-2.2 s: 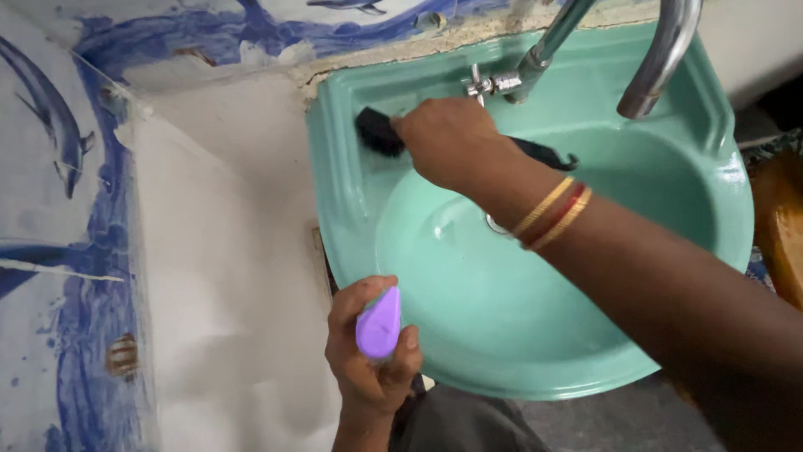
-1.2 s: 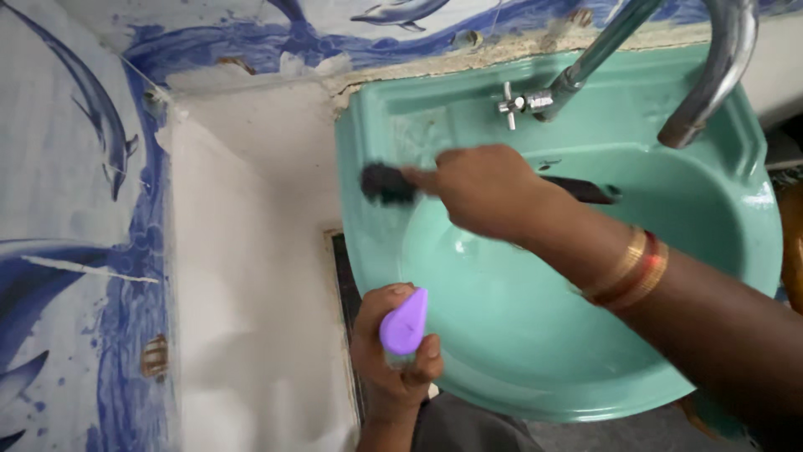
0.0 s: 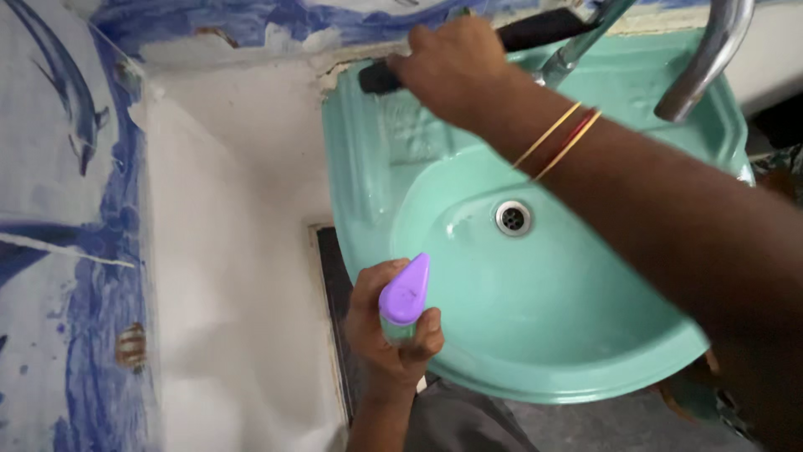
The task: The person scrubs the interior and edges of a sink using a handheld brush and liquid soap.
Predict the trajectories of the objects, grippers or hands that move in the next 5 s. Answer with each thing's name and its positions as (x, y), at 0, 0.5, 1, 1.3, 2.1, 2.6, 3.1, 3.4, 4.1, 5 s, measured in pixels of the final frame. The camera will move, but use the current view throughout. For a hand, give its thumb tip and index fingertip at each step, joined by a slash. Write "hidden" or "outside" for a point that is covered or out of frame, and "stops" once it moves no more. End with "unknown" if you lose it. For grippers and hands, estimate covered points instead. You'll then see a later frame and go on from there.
black scrub brush with hooked handle: (483, 45) (500, 65) (534, 66) (512, 94) (555, 111) (510, 115) (484, 120) (512, 145) (517, 146) (490, 133)
soap bottle with purple pump: (401, 316) (397, 309) (397, 315) (424, 314) (443, 321) (449, 318) (448, 320) (451, 316) (448, 308) (442, 306)
left hand: (435, 310)/(396, 268) (431, 304)/(392, 262) (440, 302)/(391, 282) (464, 301)/(418, 277) (479, 309)/(440, 285) (484, 302)/(448, 281) (483, 305)/(445, 283) (484, 303)/(445, 282) (480, 294)/(443, 272) (477, 293)/(437, 270)
right hand: (416, 72)/(401, 60) (443, 95)/(445, 94) (476, 98)/(478, 94) (452, 121)/(460, 120) (490, 147)/(464, 140) (465, 144)/(436, 137) (437, 124)/(420, 103) (453, 150)/(434, 144) (465, 158)/(465, 160) (449, 124)/(439, 108)

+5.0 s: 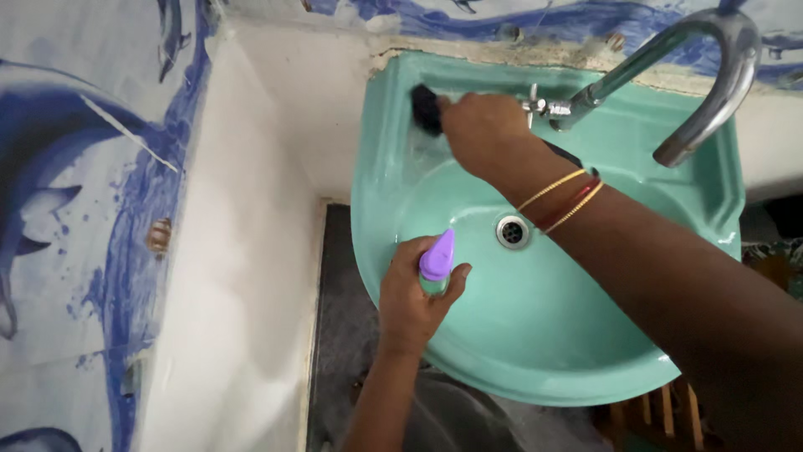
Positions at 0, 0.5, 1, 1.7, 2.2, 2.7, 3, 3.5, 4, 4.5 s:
black scrub brush with hooked handle: (502, 136) (568, 156) (556, 182) (635, 188) (663, 178) (728, 168) (726, 170) (723, 163) (721, 148) (749, 154)
soap bottle with purple pump: (434, 275) (429, 274) (433, 270) (433, 270) (435, 267) (421, 249) (418, 249) (403, 257) (424, 269) (583, 405)
left hand: (467, 269)/(435, 242) (463, 267)/(429, 239) (466, 267)/(434, 239) (468, 263)/(432, 235) (471, 260)/(432, 229) (458, 246)/(417, 213) (454, 247)/(413, 214) (431, 242)/(391, 225) (434, 246)/(414, 242) (597, 372)/(548, 383)
right hand: (466, 121)/(460, 107) (523, 143)/(510, 119) (529, 175)/(512, 134) (613, 184)/(579, 148) (626, 175)/(587, 145) (686, 171)/(644, 139) (688, 157)/(660, 135) (689, 161)/(664, 144) (680, 146)/(658, 128) (718, 160)/(663, 153)

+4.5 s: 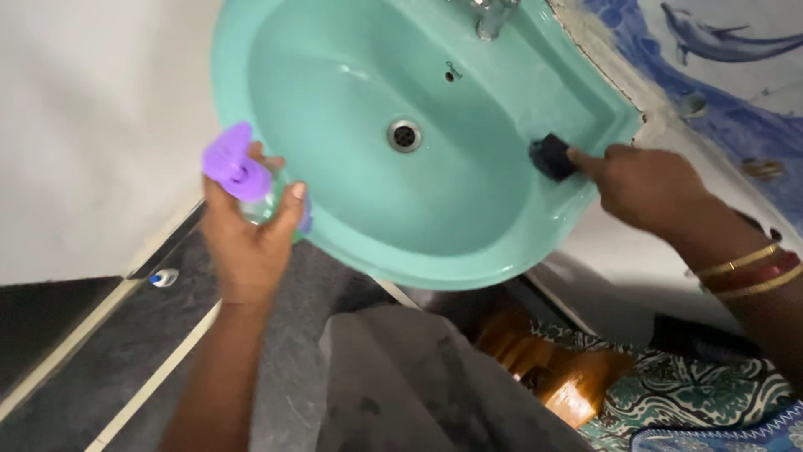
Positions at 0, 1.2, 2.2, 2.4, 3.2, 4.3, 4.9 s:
black scrub brush with hooked handle: (652, 195) (562, 164) (455, 165) (408, 149) (394, 140) (331, 22) outside
soap bottle with purple pump: (261, 198) (377, 270) (401, 358) (409, 357) (425, 324) (430, 342) (437, 274)
left hand: (298, 187)/(241, 148) (406, 240)/(343, 240) (420, 334)/(382, 343) (426, 333)/(382, 343) (447, 303)/(393, 305) (445, 316)/(392, 325) (455, 259)/(407, 243)
right hand: (619, 183)/(576, 152) (521, 201)/(494, 201) (444, 220)/(432, 211) (383, 200)/(375, 190) (366, 195)/(360, 181) (296, 28)/(295, 21) outside

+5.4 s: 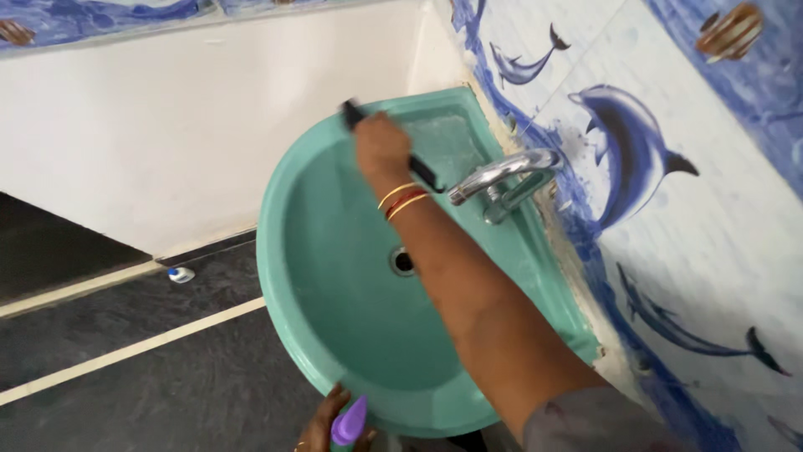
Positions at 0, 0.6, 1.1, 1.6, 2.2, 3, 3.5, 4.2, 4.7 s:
black scrub brush with hooked handle: (391, 147) (342, 170) (340, 240) (337, 259) (527, 363) (594, 442) (560, 296) (539, 295) (534, 303)
soap bottle with purple pump: (345, 433) (341, 432) (341, 434) (319, 441) (298, 325) (424, 231) (442, 306) (394, 343) (391, 360)
left hand: (369, 422)/(339, 394) (368, 431)/(333, 387) (367, 431)/(334, 384) (347, 437)/(312, 401) (321, 322)/(289, 299) (434, 240)/(420, 206) (451, 325)/(442, 286) (404, 358)/(386, 325) (401, 377)/(382, 345)
right hand: (366, 133)/(369, 133) (310, 163)/(314, 165) (305, 241)/(302, 236) (298, 263)/(293, 260) (504, 357)/(474, 329) (580, 436)/(587, 394) (545, 279)/(542, 271) (527, 281)/(524, 280) (512, 294)/(512, 273)

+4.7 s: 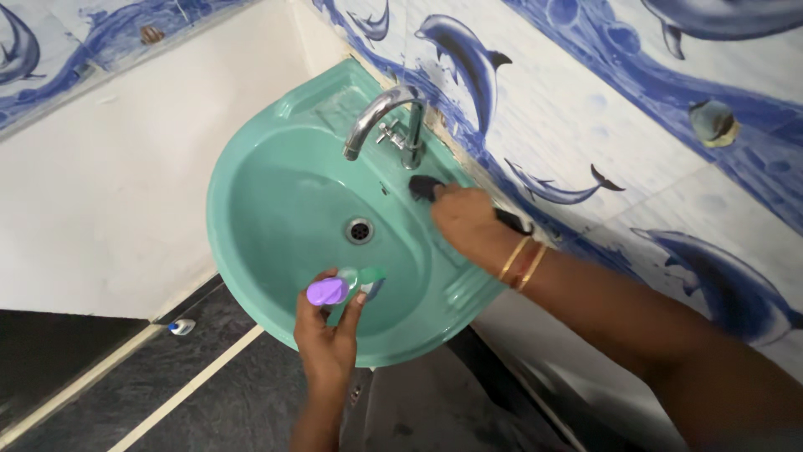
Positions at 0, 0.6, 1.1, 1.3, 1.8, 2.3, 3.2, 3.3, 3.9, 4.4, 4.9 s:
black scrub brush with hooked handle: (470, 206) (463, 198) (424, 218) (421, 216) (436, 215) (442, 215) (401, 180) (394, 195) (425, 213) (441, 198) (454, 170)
soap bottle with purple pump: (348, 285) (350, 299) (369, 301) (353, 309) (354, 304) (370, 300) (322, 314) (317, 312) (328, 312) (333, 307) (335, 307)
left hand: (360, 295)/(336, 276) (364, 311)/(340, 292) (382, 313)/(359, 292) (366, 321)/(340, 301) (366, 321)/(341, 298) (384, 314)/(359, 291) (336, 328)/(307, 307) (333, 323)/(302, 301) (343, 323)/(312, 303) (347, 322)/(319, 303) (347, 321)/(322, 299)
right hand: (449, 206)/(444, 188) (445, 199)/(432, 177) (423, 195)/(420, 182) (421, 193)/(419, 178) (428, 196)/(426, 179) (432, 195)/(430, 190) (399, 150)/(386, 164) (393, 163)/(383, 180) (407, 185)/(412, 197) (423, 183)/(432, 190) (433, 156)/(442, 163)

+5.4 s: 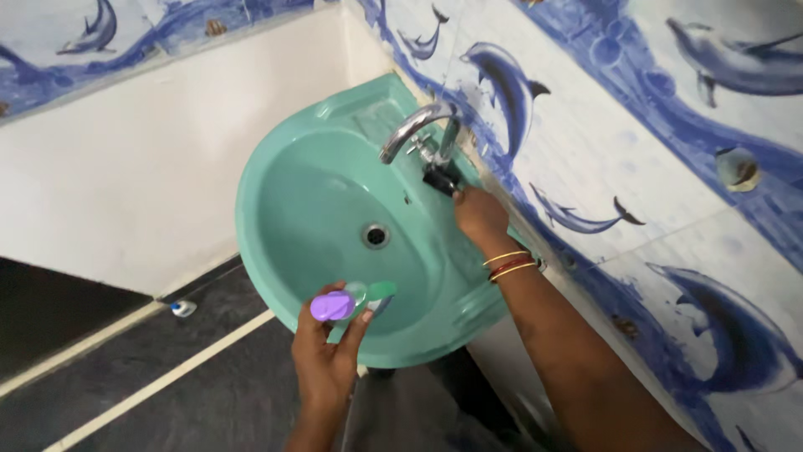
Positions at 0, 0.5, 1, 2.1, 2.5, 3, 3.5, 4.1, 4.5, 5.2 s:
black scrub brush with hooked handle: (478, 212) (484, 218) (496, 172) (486, 221) (495, 211) (481, 215) (454, 210) (489, 228) (506, 239) (539, 230)
soap bottle with purple pump: (354, 300) (352, 301) (363, 300) (380, 287) (371, 289) (354, 294) (360, 294) (350, 296) (353, 293) (358, 292)
left hand: (366, 312)/(341, 289) (364, 312)/(341, 288) (375, 313)/(352, 287) (392, 300)/(372, 277) (382, 303)/(361, 278) (365, 308)/(343, 282) (374, 307)/(352, 285) (363, 308)/(341, 284) (365, 306)/(343, 281) (369, 303)/(349, 277)
right hand: (454, 183)/(463, 191) (478, 192)/(479, 197) (486, 152)/(483, 154) (464, 200)/(463, 201) (464, 196)/(471, 194) (453, 192)/(459, 188) (430, 196)/(428, 187) (454, 215)/(457, 216) (467, 213)/(470, 214) (495, 212)/(494, 200)

